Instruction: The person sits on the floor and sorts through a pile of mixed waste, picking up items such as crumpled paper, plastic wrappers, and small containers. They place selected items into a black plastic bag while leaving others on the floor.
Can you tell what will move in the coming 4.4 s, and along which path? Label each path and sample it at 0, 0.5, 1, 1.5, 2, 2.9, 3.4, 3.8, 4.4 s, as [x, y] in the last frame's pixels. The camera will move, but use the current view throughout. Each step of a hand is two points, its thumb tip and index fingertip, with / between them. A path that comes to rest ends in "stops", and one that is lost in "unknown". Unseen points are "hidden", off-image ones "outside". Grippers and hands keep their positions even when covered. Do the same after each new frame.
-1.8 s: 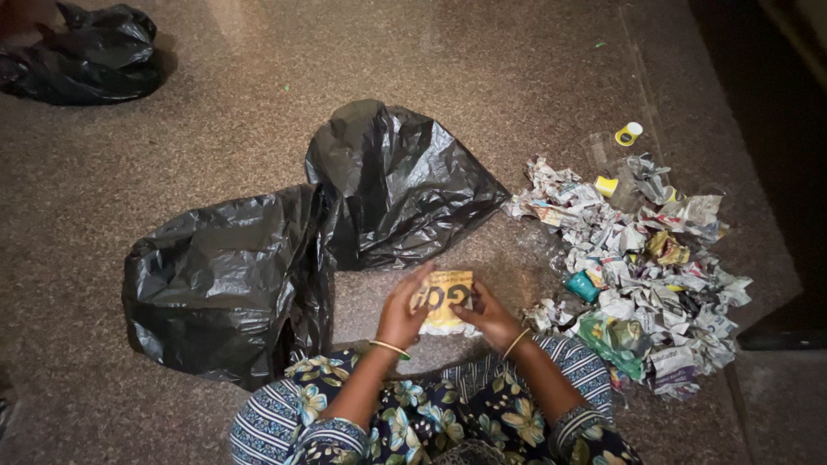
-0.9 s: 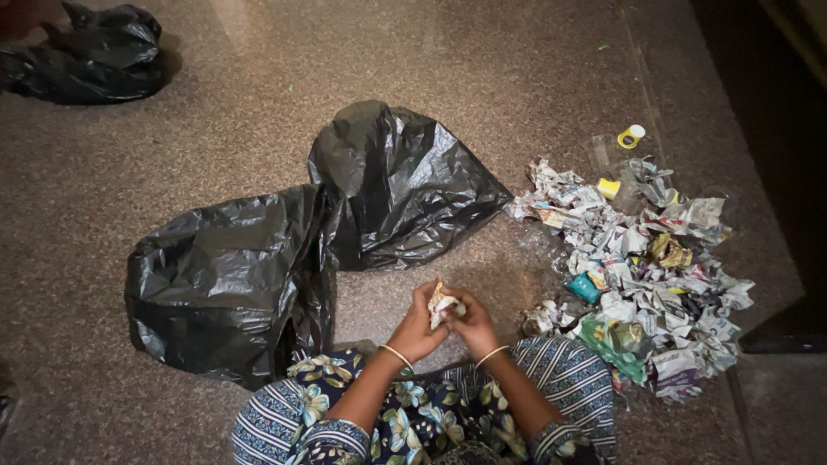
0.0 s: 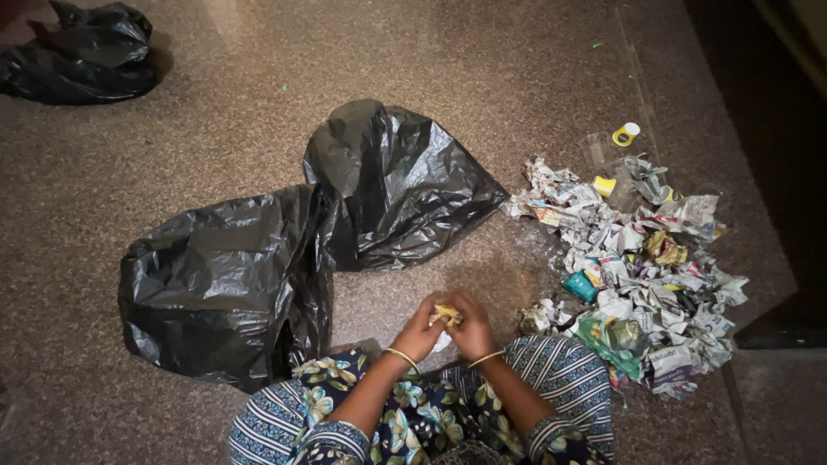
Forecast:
yellow printed paper scrap: [445, 318] [431, 314] [424, 310] [433, 309] [437, 304] [441, 319] [360, 294] [279, 280] [332, 277]
left hand: [444, 319]/[438, 291] [428, 317]/[435, 293] [419, 314]/[431, 294] [432, 321]/[437, 293] [440, 312]/[441, 289] [436, 317]/[443, 308] [355, 286]/[349, 282] [271, 272]/[260, 268] [325, 270]/[318, 267]
right hand: [446, 319]/[445, 302] [444, 323]/[428, 308] [428, 334]/[420, 311] [441, 328]/[430, 311] [445, 315]/[438, 305] [447, 316]/[451, 311] [445, 315]/[443, 310] [441, 321]/[440, 313] [441, 322]/[437, 312]

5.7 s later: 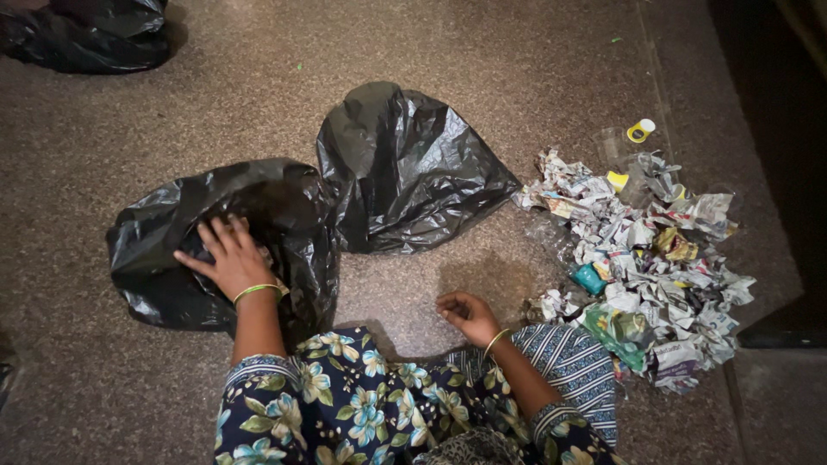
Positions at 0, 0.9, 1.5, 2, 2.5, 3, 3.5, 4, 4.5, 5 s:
black plastic bag: [222, 248] [237, 259] stops
left hand: [262, 250]/[231, 216] [362, 266]/[363, 245] [470, 331]/[478, 291] [438, 328]/[435, 302] [432, 321]/[427, 299] [432, 322]/[428, 299] stops
right hand: [444, 314]/[440, 303] [441, 314]/[436, 304] [438, 309]/[439, 287] [444, 314]/[437, 301] [442, 314]/[436, 303] [447, 307]/[442, 297] [532, 270]/[533, 263] [576, 269]/[579, 234] [584, 272]/[580, 242] [589, 250]/[593, 233]

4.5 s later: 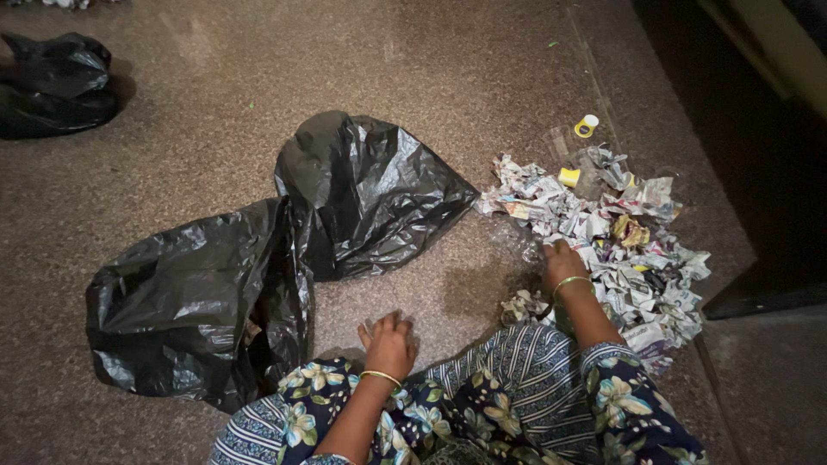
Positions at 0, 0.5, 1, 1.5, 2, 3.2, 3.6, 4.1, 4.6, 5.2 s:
white crumpled newspaper piece: hidden [548, 243] [489, 239] [406, 315] [412, 313] [418, 304] [418, 309] [430, 311] [431, 318] [424, 330]
left hand: [414, 346]/[409, 323] [412, 346]/[409, 321] [417, 334]/[410, 314] [408, 316]/[390, 294] [405, 315]/[402, 298] [387, 308]/[389, 304] [395, 310]/[394, 308] [396, 314]/[396, 311] [401, 319]/[391, 306] [404, 324]/[408, 296]
right hand: [552, 273]/[544, 244] [552, 251]/[553, 234] [495, 252]/[491, 234] [423, 333]/[417, 312] [431, 317]/[429, 304] [444, 312]/[440, 292] [431, 320]/[432, 298] [459, 291]/[459, 281] [460, 292]/[461, 294] [441, 311]/[442, 298]

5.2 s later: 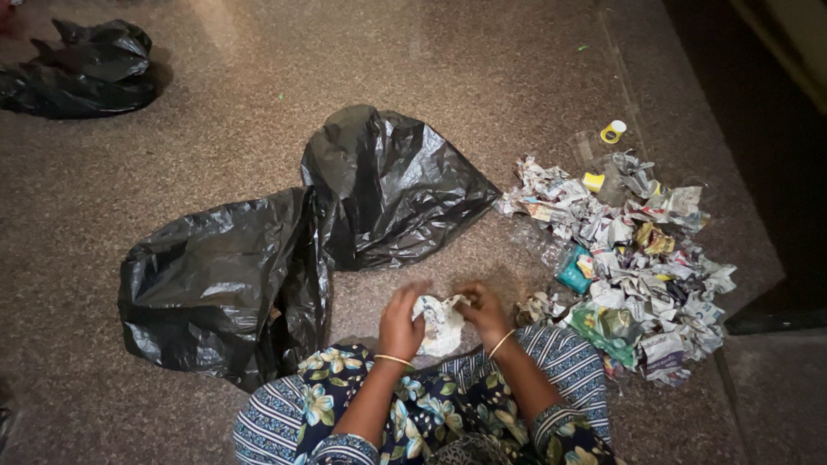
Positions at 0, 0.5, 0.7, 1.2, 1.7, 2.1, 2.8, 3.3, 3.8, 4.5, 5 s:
white crumpled newspaper piece: [439, 323] [440, 326] [438, 321] [435, 322] [436, 321] [436, 318] [434, 326] [435, 329] [437, 329] [450, 303] [478, 276]
left hand: [420, 316]/[425, 287] [424, 304]/[415, 299] [411, 298]/[408, 300] [397, 295]/[399, 298] [393, 304]/[402, 300] [401, 295]/[406, 304] [430, 319]/[414, 301] [429, 316]/[414, 284] [422, 307]/[418, 300] [399, 303]/[400, 291] [400, 302]/[398, 292]
right hand: [456, 306]/[458, 293] [447, 305]/[449, 295] [453, 298]/[449, 297] [462, 292]/[451, 300] [466, 289]/[452, 298] [468, 290]/[463, 285] [446, 305]/[462, 274] [435, 331]/[438, 299] [443, 318]/[443, 299] [473, 304]/[470, 289] [489, 288]/[495, 275]

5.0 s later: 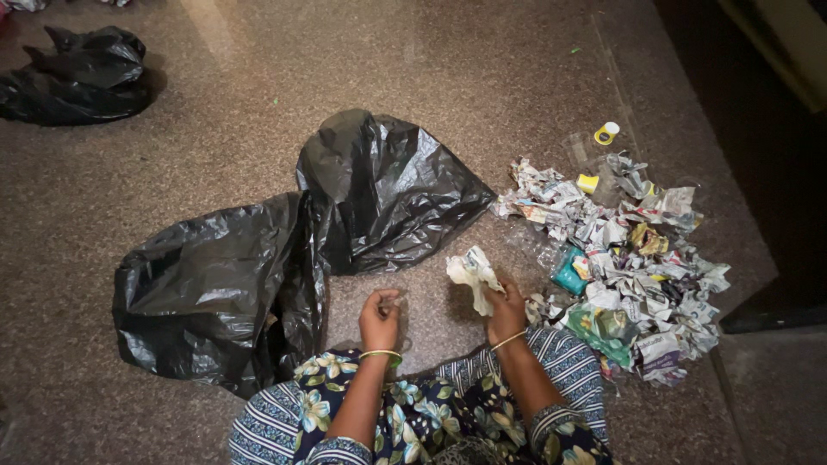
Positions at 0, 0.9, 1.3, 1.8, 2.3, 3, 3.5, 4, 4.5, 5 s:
white crumpled newspaper piece: [474, 276] [420, 317] [423, 322] [415, 297] [421, 326] [421, 325] [421, 322] [418, 323] [421, 318] [427, 318]
left hand: [397, 304]/[395, 294] [430, 314]/[412, 291] [422, 312]/[420, 306] [400, 302]/[402, 296] [406, 325]/[410, 312] [432, 333]/[424, 306] [415, 321]/[422, 305] [410, 323]/[422, 313] [423, 329]/[424, 303] [421, 320]/[429, 304]
right hand: [486, 288]/[491, 275] [437, 325]/[433, 314] [433, 327]/[427, 313] [447, 311]/[447, 292] [438, 333]/[428, 314] [428, 336]/[422, 325] [437, 314]/[434, 300] [434, 326]/[430, 305] [432, 338]/[422, 309] [431, 325]/[429, 309]

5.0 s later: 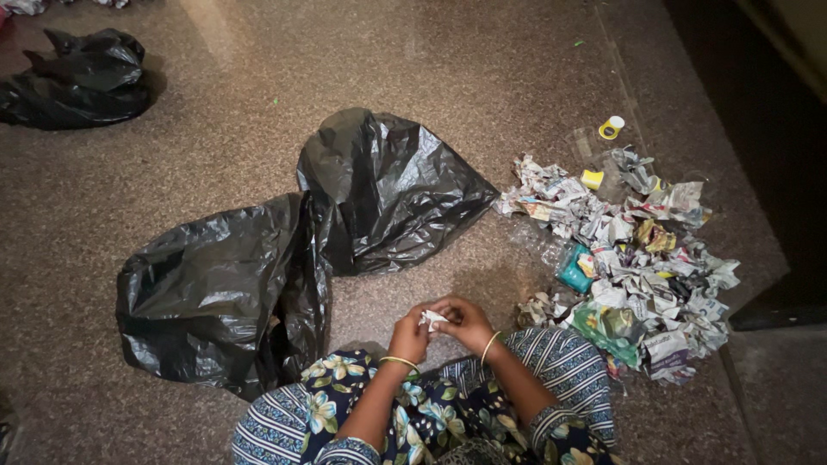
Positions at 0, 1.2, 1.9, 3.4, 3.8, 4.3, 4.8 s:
white crumpled newspaper piece: [432, 319] [431, 322] [435, 316] [379, 276] [410, 291] [412, 297] [432, 314]
left hand: [426, 321]/[433, 305] [425, 320]/[419, 312] [436, 327]/[432, 298] [380, 295]/[364, 269] [408, 304]/[398, 278] [413, 310]/[402, 285] [427, 326]/[430, 301]
right hand: [436, 326]/[434, 310] [438, 326]/[444, 317] [442, 314]/[443, 310] [490, 262]/[525, 221] [565, 244]/[573, 235] [432, 326]/[429, 318] [438, 334]/[437, 295]

